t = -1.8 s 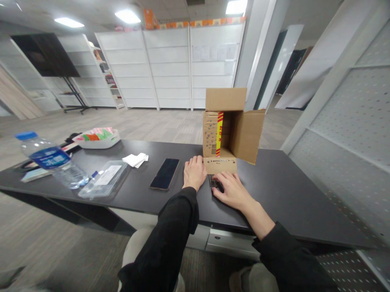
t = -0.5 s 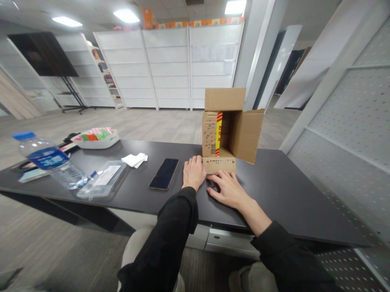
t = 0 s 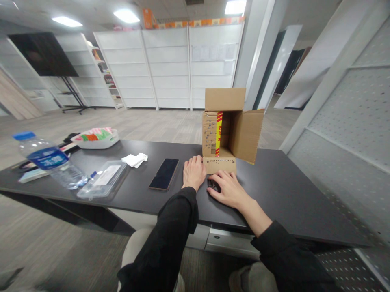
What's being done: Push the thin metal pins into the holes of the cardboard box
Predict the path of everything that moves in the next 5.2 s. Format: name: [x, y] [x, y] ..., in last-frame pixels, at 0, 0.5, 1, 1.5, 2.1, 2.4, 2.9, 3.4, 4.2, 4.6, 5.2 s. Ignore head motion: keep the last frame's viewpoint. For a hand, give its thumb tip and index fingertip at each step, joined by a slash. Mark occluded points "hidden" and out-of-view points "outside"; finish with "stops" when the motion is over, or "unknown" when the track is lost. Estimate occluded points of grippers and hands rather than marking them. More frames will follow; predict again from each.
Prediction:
left hand: [201, 165]/[203, 162] [201, 164]/[203, 163] [201, 165]/[203, 163] [201, 165]/[203, 162] [201, 164]/[203, 163] [201, 164]/[203, 163] [201, 165]/[203, 163] [201, 165]/[203, 164] [202, 166]/[205, 164] [202, 166]/[206, 164] [201, 182]/[206, 181]
right hand: [209, 189]/[209, 182] [209, 188]/[209, 181] [210, 187]/[208, 181] [210, 186]/[209, 182] [210, 187]/[209, 181] [210, 186]/[210, 180] [211, 184]/[211, 179] [214, 181]/[214, 178] stops

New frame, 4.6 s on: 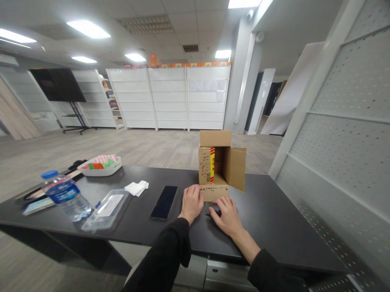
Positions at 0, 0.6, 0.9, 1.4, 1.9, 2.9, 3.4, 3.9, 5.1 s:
left hand: [199, 193]/[203, 191] [199, 210]/[203, 209] [197, 213]/[202, 211] [197, 213]/[200, 214] [196, 215]/[200, 218] [193, 215]/[199, 213] [193, 217]/[198, 217] [195, 221]/[200, 222] [191, 200]/[194, 200]
right hand: [212, 207]/[212, 206] [213, 207]/[213, 207] [213, 207]/[213, 206] [216, 202]/[216, 199] [218, 200]/[218, 196] [220, 199]/[218, 197] [219, 196]/[215, 191] stops

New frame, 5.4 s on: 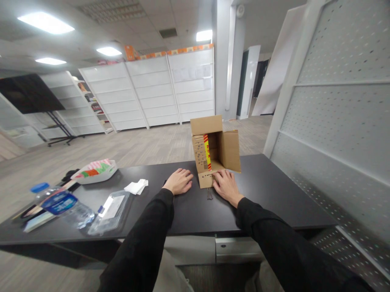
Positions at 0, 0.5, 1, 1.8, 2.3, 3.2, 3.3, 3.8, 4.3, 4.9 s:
left hand: [192, 182]/[191, 180] [189, 178]/[188, 174] [194, 183]/[195, 176] [214, 230]/[223, 221] [200, 196]/[207, 188] [193, 178]/[195, 171] [198, 184]/[202, 176] [215, 221]/[222, 211] [227, 250]/[235, 240] [215, 225]/[222, 215]

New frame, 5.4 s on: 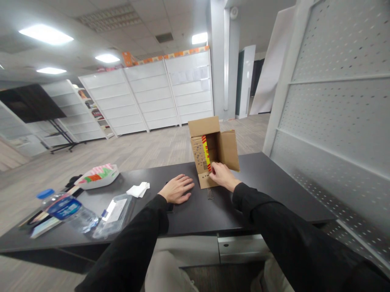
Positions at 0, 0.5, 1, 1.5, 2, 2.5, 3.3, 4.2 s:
thin metal pin: [210, 174] [213, 182] [215, 193] stops
left hand: [190, 194]/[195, 186] [185, 184]/[187, 177] [187, 179]/[187, 172] [189, 179]/[190, 173] [192, 177]/[192, 170] [194, 177]/[192, 169] [191, 171]/[189, 158] unknown
right hand: [213, 172]/[212, 172] [216, 182]/[214, 184] [219, 198]/[218, 200] [218, 199]/[215, 200] [218, 199]/[214, 201] [218, 195]/[216, 197] [219, 193]/[216, 194] [220, 193]/[217, 194]

